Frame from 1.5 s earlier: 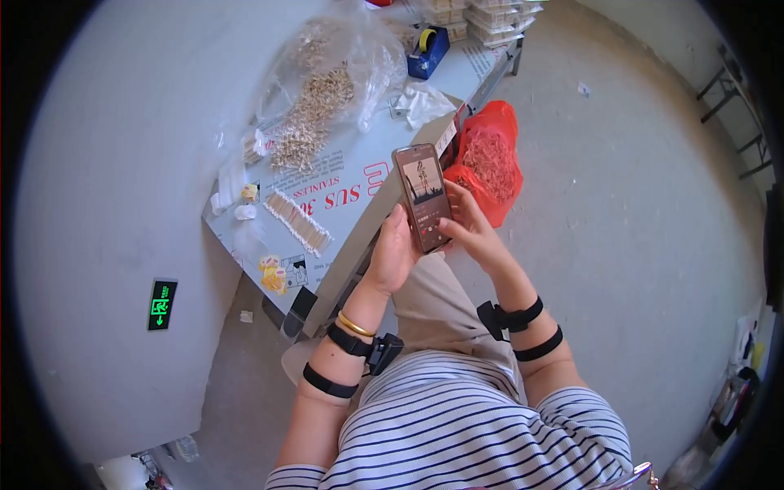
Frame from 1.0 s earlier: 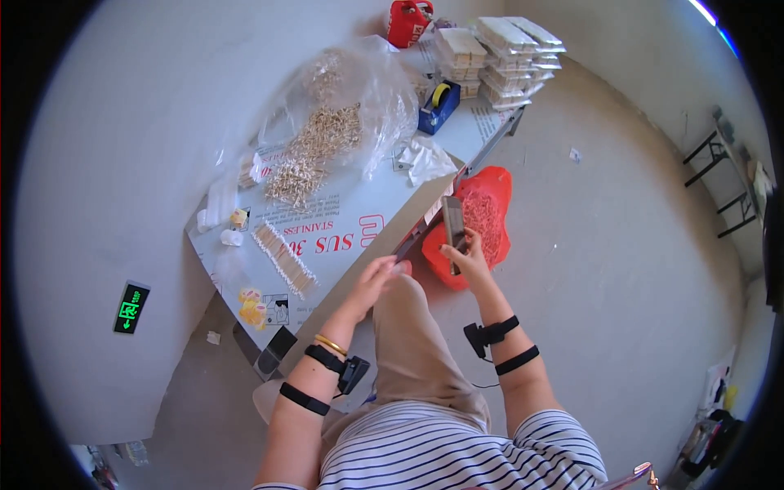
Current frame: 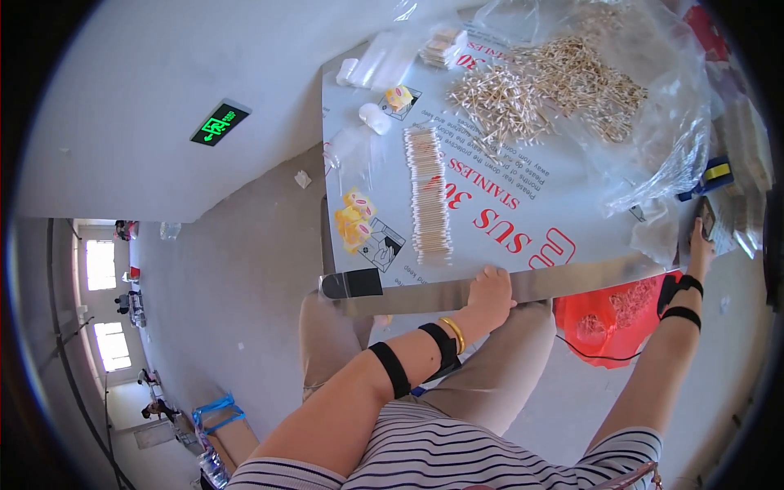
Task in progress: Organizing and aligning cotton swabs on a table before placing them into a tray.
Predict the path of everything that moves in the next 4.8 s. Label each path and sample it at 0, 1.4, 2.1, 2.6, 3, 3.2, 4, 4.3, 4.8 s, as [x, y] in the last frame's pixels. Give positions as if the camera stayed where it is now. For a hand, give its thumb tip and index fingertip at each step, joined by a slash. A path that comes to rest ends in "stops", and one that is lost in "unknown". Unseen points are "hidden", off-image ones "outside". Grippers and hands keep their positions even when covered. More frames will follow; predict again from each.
smartphone: [706, 217] [706, 237] [706, 237] [706, 237] [706, 237] [706, 237] [706, 237] [708, 228] [711, 230]
left hand: [514, 306]/[498, 282] outside outside [332, 402]/[327, 391] [358, 371]/[354, 351] [377, 364]/[375, 344] [303, 325]/[302, 319] [309, 317]/[308, 312] [311, 319]/[310, 312]
right hand: [697, 218]/[712, 246] [556, 430]/[570, 422] [550, 433]/[563, 425] [547, 428]/[562, 420] [579, 405]/[599, 398] [622, 386]/[645, 381] [717, 226]/[724, 235] [714, 224]/[711, 237] [718, 221]/[718, 231]

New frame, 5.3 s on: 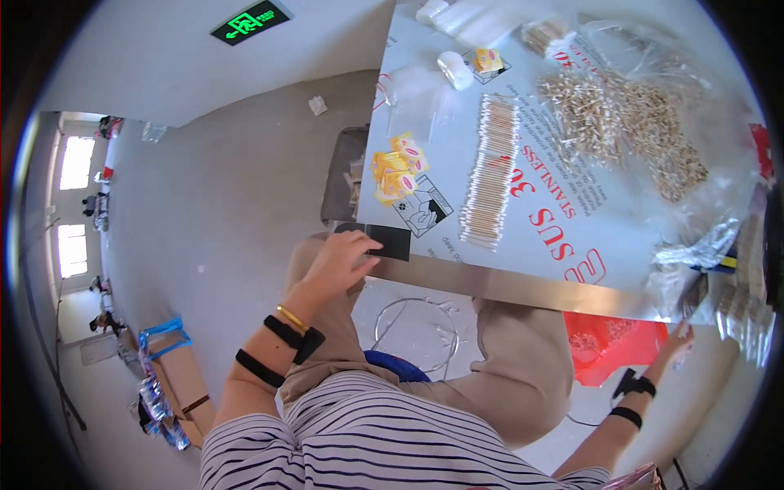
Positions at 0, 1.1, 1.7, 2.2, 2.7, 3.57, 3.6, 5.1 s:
single cotton swab: hidden hidden [467, 259] [441, 268] [453, 266] hidden hidden hidden
left hand: [376, 262]/[377, 249] [473, 242]/[474, 239] [457, 260]/[457, 260] [424, 270]/[419, 270] [440, 266]/[437, 262] [468, 241]/[468, 228] [468, 242]/[469, 230] [477, 240]/[480, 225]
right hand: [683, 319]/[689, 325] [568, 228]/[569, 213] [486, 257]/[492, 246] [460, 273]/[462, 267] [465, 275]/[468, 264] [514, 249]/[524, 233] stops

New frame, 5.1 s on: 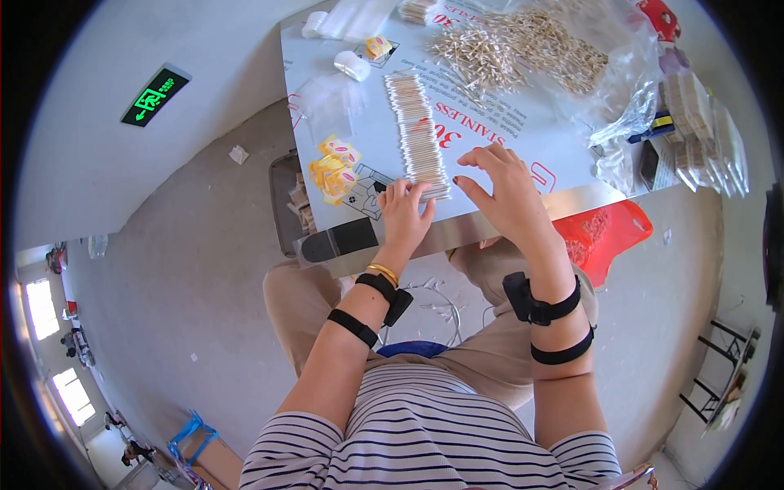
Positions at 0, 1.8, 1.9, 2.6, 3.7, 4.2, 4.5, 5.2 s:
left hand: [432, 201]/[429, 187] [429, 193]/[425, 176] [429, 193]/[426, 176] [428, 191]/[425, 175] [371, 259]/[367, 245] [409, 232]/[400, 206] [415, 220]/[407, 192] [429, 217]/[426, 182]

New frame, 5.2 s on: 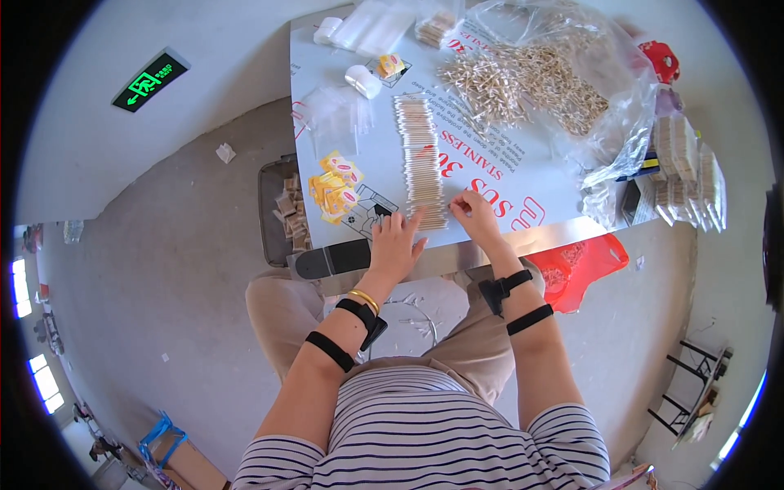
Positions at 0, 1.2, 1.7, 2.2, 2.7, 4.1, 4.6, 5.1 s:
left hand: [422, 240]/[423, 207] [412, 245]/[400, 208] [411, 246]/[400, 207] [411, 246]/[412, 206] [413, 247]/[422, 215] stops
right hand: [451, 208]/[454, 205] [461, 221]/[450, 210] [461, 219]/[450, 210] [461, 214]/[452, 207] [448, 212]/[437, 209] [456, 211]/[451, 206] [461, 215]/[454, 209] [464, 219]/[452, 211]

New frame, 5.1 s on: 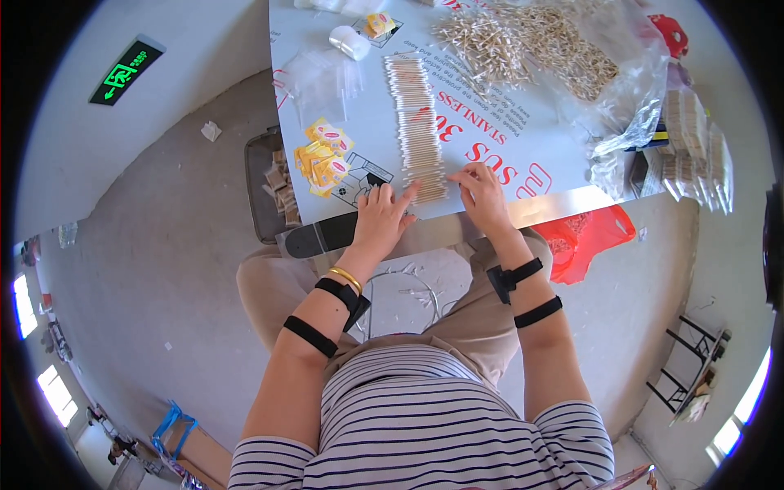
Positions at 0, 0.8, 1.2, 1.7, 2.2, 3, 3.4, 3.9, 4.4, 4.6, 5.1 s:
small batch of cotton swabs: [429, 189] [429, 189] [429, 189] [429, 189] [429, 189] [415, 198] [414, 198] [415, 195] [415, 199] stops
left hand: [410, 218]/[420, 182] [409, 217]/[418, 180] [409, 217]/[417, 180] [410, 218]/[416, 172] [407, 216]/[414, 175] [424, 213]/[394, 173] [422, 207]/[396, 170] [417, 207]/[410, 179] [412, 215]/[398, 180] [413, 220]/[394, 182] unknown
right hand: [466, 187]/[453, 178] [467, 194]/[454, 186] [469, 197]/[456, 191] [467, 202]/[455, 195] [465, 206]/[456, 193] [415, 215]/[429, 175] [412, 215]/[424, 176] stops

